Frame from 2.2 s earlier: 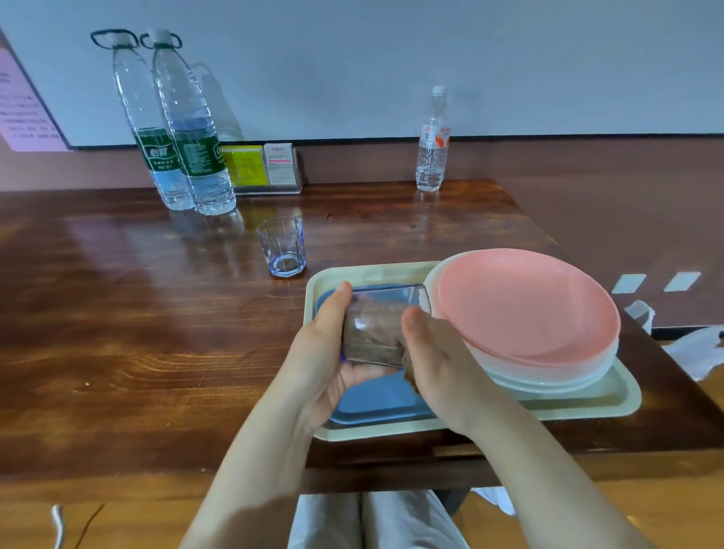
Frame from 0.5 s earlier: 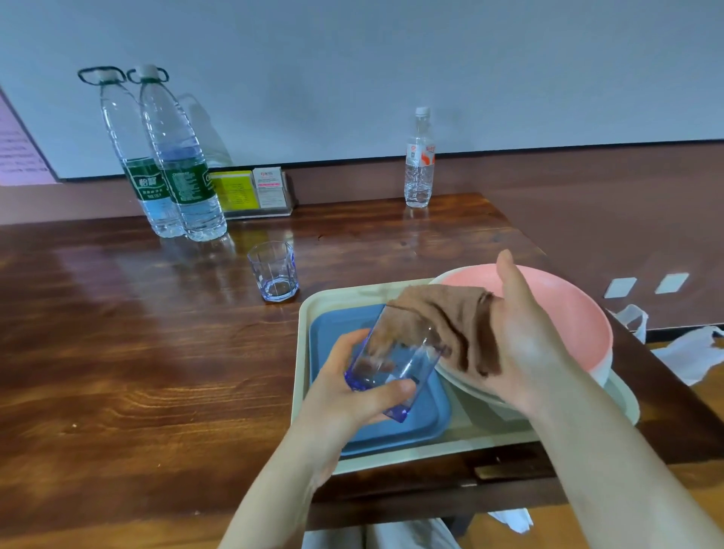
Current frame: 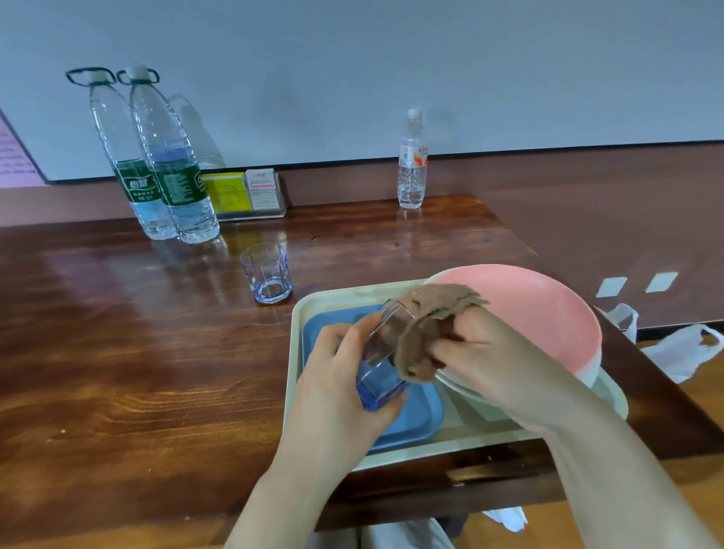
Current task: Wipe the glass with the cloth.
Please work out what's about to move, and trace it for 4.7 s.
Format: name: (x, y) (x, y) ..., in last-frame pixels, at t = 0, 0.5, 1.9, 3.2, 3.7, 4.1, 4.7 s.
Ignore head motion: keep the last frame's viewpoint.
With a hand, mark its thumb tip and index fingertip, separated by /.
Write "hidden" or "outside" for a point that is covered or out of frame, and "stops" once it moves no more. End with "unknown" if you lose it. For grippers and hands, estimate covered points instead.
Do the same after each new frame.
clear glass with blue base: (387, 357) (397, 373) (390, 381) (401, 364) (386, 359) (377, 363) (392, 355)
brown cloth: (430, 323) (411, 328) (399, 344) (416, 313) (416, 317) (397, 317) (412, 309)
left hand: (410, 399)/(390, 314) (430, 406)/(397, 327) (411, 411)/(386, 342) (441, 392)/(396, 320) (378, 386)/(420, 371) (422, 398)/(391, 361) (378, 368)/(383, 334)
right hand: (415, 343)/(401, 349) (397, 301)/(399, 328) (379, 313)/(395, 355) (398, 286)/(405, 326) (386, 304)/(386, 327) (384, 290)/(377, 325) (388, 287)/(380, 313)

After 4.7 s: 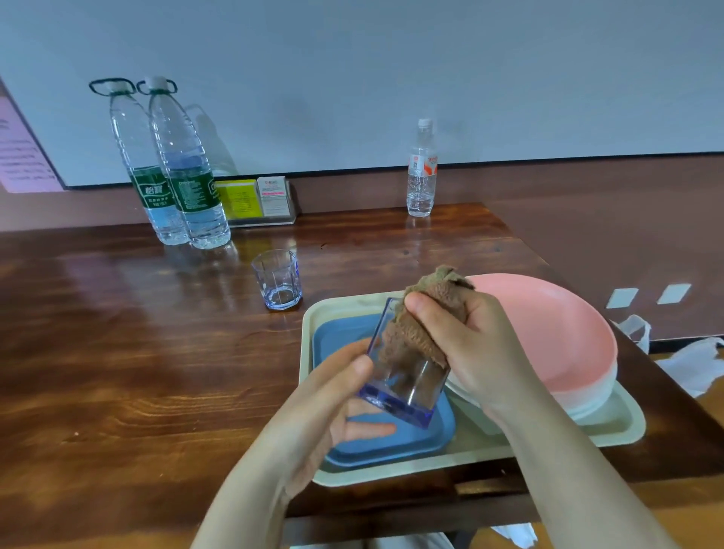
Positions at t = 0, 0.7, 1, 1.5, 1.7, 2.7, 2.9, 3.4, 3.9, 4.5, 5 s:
clear glass with blue base: (407, 364) (381, 362) (382, 367) (406, 348) (394, 365) (371, 344) (329, 324) (376, 337) (331, 346) (335, 344) (332, 333)
brown cloth: (428, 319) (413, 328) (406, 329) (423, 299) (401, 308) (407, 293) (380, 369) (401, 296) (374, 373) (386, 383) (390, 377)
left hand: (396, 377)/(396, 343) (364, 350)/(435, 370) (429, 406)/(395, 355) (369, 357)/(410, 338) (442, 366)/(391, 308) (382, 327)/(385, 304) (325, 304)/(345, 293) (350, 313)/(372, 295) (328, 305)/(364, 309) (347, 315)/(366, 309) (311, 302)/(357, 300)
right hand: (404, 296)/(396, 322) (394, 296)/(391, 327) (402, 284)/(407, 334) (407, 246)/(397, 292) (394, 266)/(399, 321) (409, 345)/(366, 290) (338, 426)/(345, 345) (411, 284)/(378, 271) (340, 415)/(374, 318) (374, 410)/(369, 336) (373, 409)/(368, 367)

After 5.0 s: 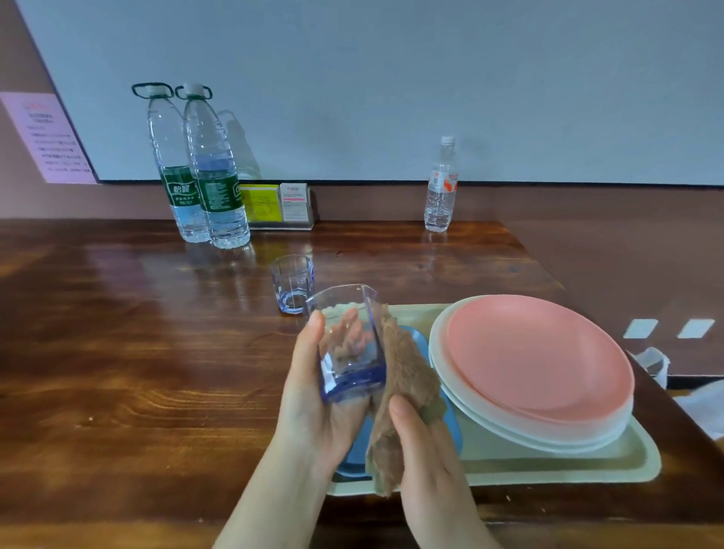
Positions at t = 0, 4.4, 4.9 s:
clear glass with blue base: (347, 342) (396, 361) (373, 356)
left hand: (331, 310)/(374, 311) (420, 377)/(394, 313) unknown

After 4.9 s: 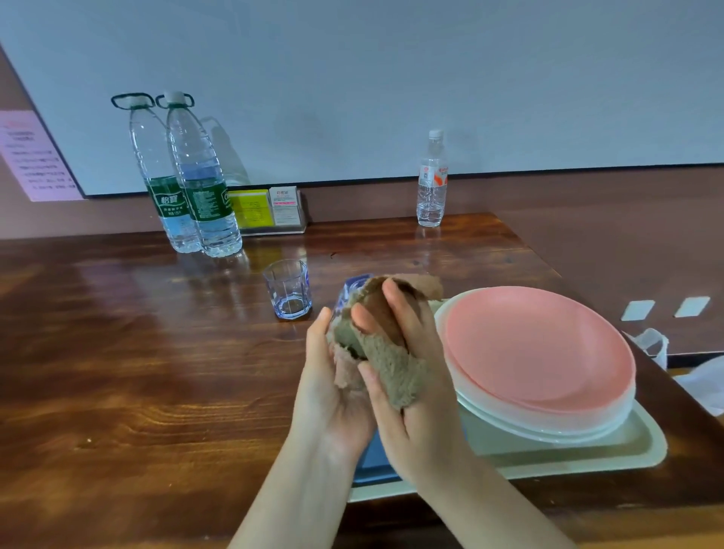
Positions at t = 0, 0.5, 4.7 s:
clear glass with blue base: (371, 360) (347, 357) hidden
clear glass with blue base and round blue sticker: (288, 290) (288, 290) (443, 352)
brown cloth: hidden (395, 337) (401, 313)

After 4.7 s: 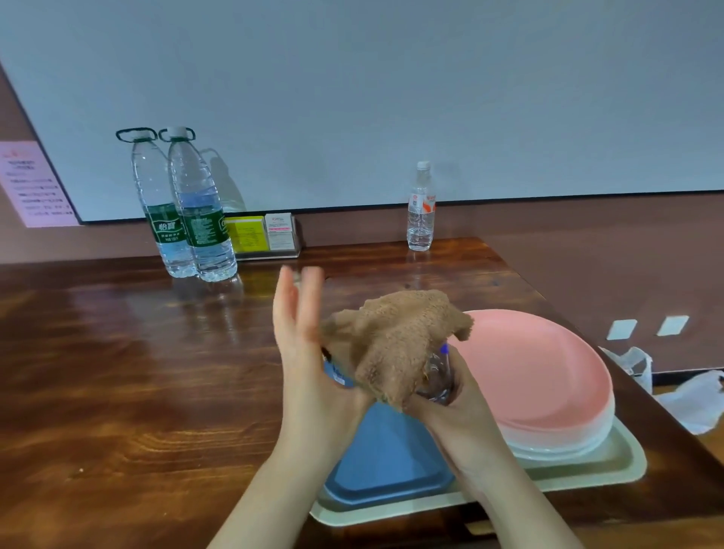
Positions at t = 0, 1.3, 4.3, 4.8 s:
clear glass with blue base and round blue sticker: (433, 374) (423, 356) hidden (393, 394)
brown cloth: (394, 337) (372, 355) hidden hidden
left hand: (408, 362)/(344, 261) (404, 353)/(400, 326) unknown
right hand: (386, 405)/(397, 347) (404, 396)/(406, 341) unknown

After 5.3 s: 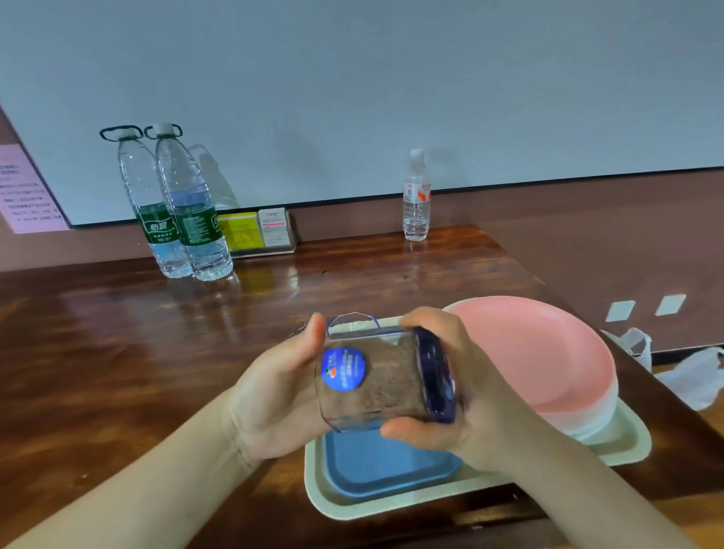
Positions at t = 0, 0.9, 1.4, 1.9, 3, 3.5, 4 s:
clear glass with blue base and round blue sticker: (385, 378) (382, 371) (393, 367) (405, 363) (406, 362) (401, 381) (403, 393)
brown cloth: (379, 383) (374, 380) (383, 378) (393, 377) hidden (384, 389) (387, 400)
left hand: (329, 333)/(410, 350) (341, 308)/(419, 324) unknown
right hand: (378, 441)/(393, 333) (414, 387)/(373, 323) unknown

